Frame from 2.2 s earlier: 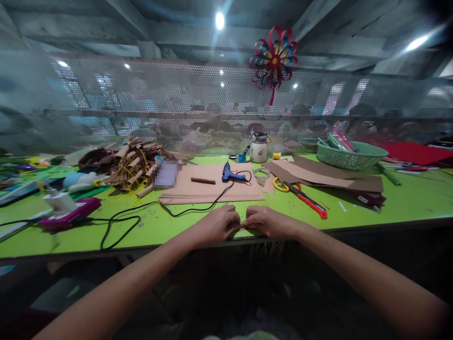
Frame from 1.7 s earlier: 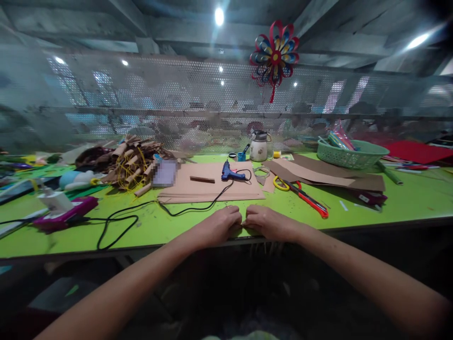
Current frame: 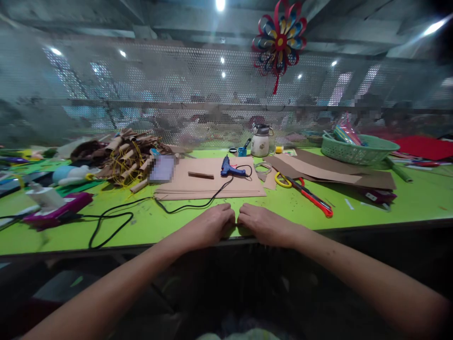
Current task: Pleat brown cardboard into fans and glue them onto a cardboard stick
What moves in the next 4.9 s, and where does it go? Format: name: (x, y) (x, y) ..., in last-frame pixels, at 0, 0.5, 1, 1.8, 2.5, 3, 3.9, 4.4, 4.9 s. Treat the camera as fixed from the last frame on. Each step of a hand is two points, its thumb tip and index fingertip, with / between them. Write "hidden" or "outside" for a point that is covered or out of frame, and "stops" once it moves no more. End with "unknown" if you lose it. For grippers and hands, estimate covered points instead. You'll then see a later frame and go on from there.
left hand: (233, 223)/(231, 228) (221, 224)/(223, 230) (210, 228)/(219, 231) (220, 229)/(225, 229) (226, 221)/(222, 227) (223, 222)/(225, 226) (227, 220)/(225, 227) (226, 222)/(226, 226) (225, 221)/(222, 227)
right hand: (250, 226)/(244, 229) (259, 226)/(249, 231) (258, 228)/(247, 229) (236, 223)/(238, 226) (236, 221)/(238, 225) (239, 229)/(238, 227) (238, 224)/(240, 227) (240, 222)/(240, 226) (245, 227)/(241, 227)

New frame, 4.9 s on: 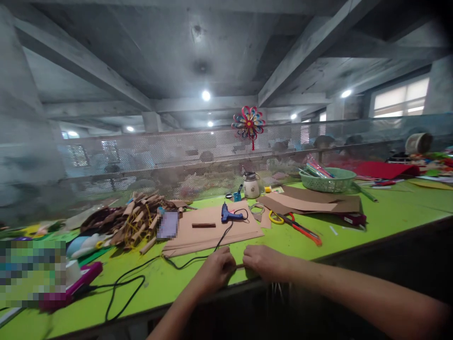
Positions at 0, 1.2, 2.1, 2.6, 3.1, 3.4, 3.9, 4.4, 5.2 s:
left hand: (234, 265)/(233, 272) (239, 266)/(237, 273) (237, 265)/(239, 270) (235, 268)/(234, 275) (231, 274)/(236, 277) (228, 278)/(237, 276) (232, 272)/(233, 275) (227, 274)/(232, 276) (227, 273)/(231, 275)

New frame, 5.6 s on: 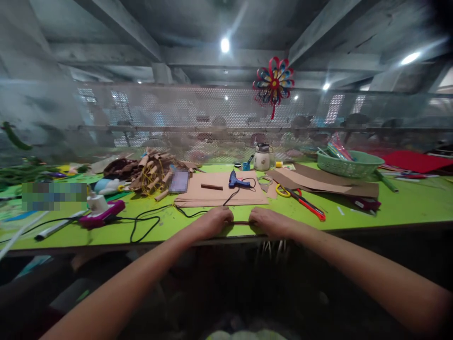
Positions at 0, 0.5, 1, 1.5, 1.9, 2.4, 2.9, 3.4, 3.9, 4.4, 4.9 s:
left hand: (228, 221)/(232, 224) (226, 219)/(230, 222) (227, 221)/(229, 225) (227, 224)/(229, 226) (229, 226)/(229, 228) (233, 226)/(231, 228) (228, 229)/(230, 228) (228, 231)/(230, 229) (230, 230)/(229, 229) (244, 229)/(239, 229) (244, 222)/(242, 226)
right hand: (257, 226)/(252, 226) (246, 221)/(246, 224) (237, 220)/(237, 225) (238, 222)/(237, 226) (240, 223)/(240, 229) (243, 227)/(243, 232) (246, 232)/(242, 234) (260, 233)/(249, 232) (256, 228)/(250, 232) (251, 224)/(251, 230) (251, 224)/(249, 228)

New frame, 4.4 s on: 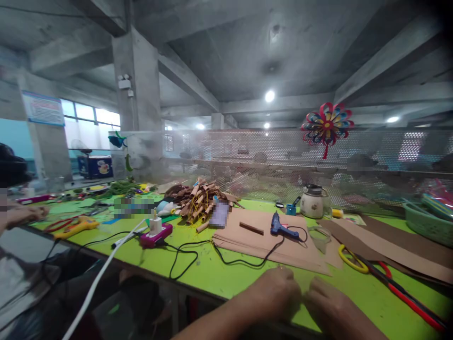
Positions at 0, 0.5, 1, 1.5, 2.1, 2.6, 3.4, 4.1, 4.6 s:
left hand: (300, 305)/(293, 303) (300, 294)/(297, 298) (296, 288)/(301, 295) (299, 288)/(299, 295) (293, 289)/(293, 295) (297, 295)/(292, 294) (292, 293)/(292, 297) (283, 285)/(282, 290) (287, 286)/(289, 291)
right hand: (312, 301)/(311, 312) (312, 302)/(309, 307) (317, 295)/(314, 302) (307, 294)/(309, 299) (324, 307)/(315, 305) (309, 298)/(309, 305) (316, 302)/(314, 307) (321, 302)/(315, 303) (326, 307)/(320, 306)

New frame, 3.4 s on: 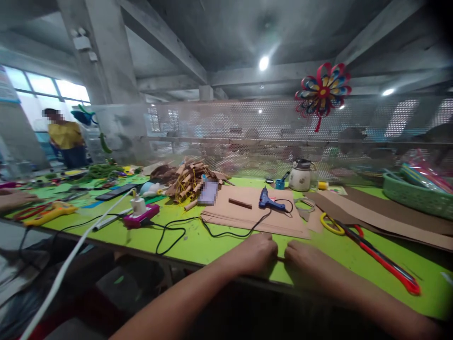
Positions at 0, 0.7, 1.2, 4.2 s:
pleated brown cardboard strip: (281, 259) (279, 257) (281, 256) outside
left hand: (272, 258)/(272, 261) (264, 252)/(263, 256) (267, 253)/(269, 257) outside
right hand: (293, 262)/(291, 267) (297, 263)/(292, 263) (301, 266)/(296, 266) outside

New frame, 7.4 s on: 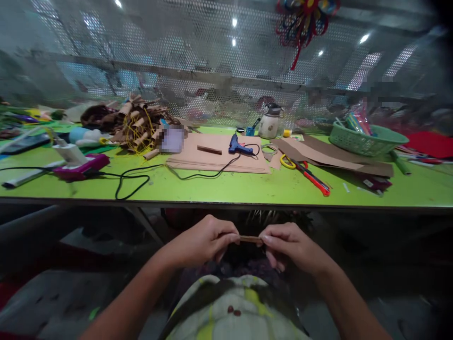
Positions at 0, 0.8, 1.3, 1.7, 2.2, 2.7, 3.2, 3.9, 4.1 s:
pleated brown cardboard strip: (250, 239) (242, 235) (250, 239) (260, 255) (257, 250) (256, 253) (246, 243) (246, 244) (244, 264)
left hand: (240, 236)/(237, 249) (235, 237)/(233, 244) (250, 246)/(249, 249) (251, 259)/(254, 263) (254, 253)/(248, 257) (248, 255)/(246, 259) (234, 245)/(232, 254) (237, 244)/(234, 255) (234, 260)/(238, 260)
right hand: (263, 239)/(262, 252) (254, 232)/(257, 244) (250, 237)/(255, 251) (266, 259)/(266, 270) (262, 252)/(264, 271) (265, 258)/(270, 282) (263, 243)/(266, 256) (259, 241)/(260, 254) (262, 254)/(268, 269)

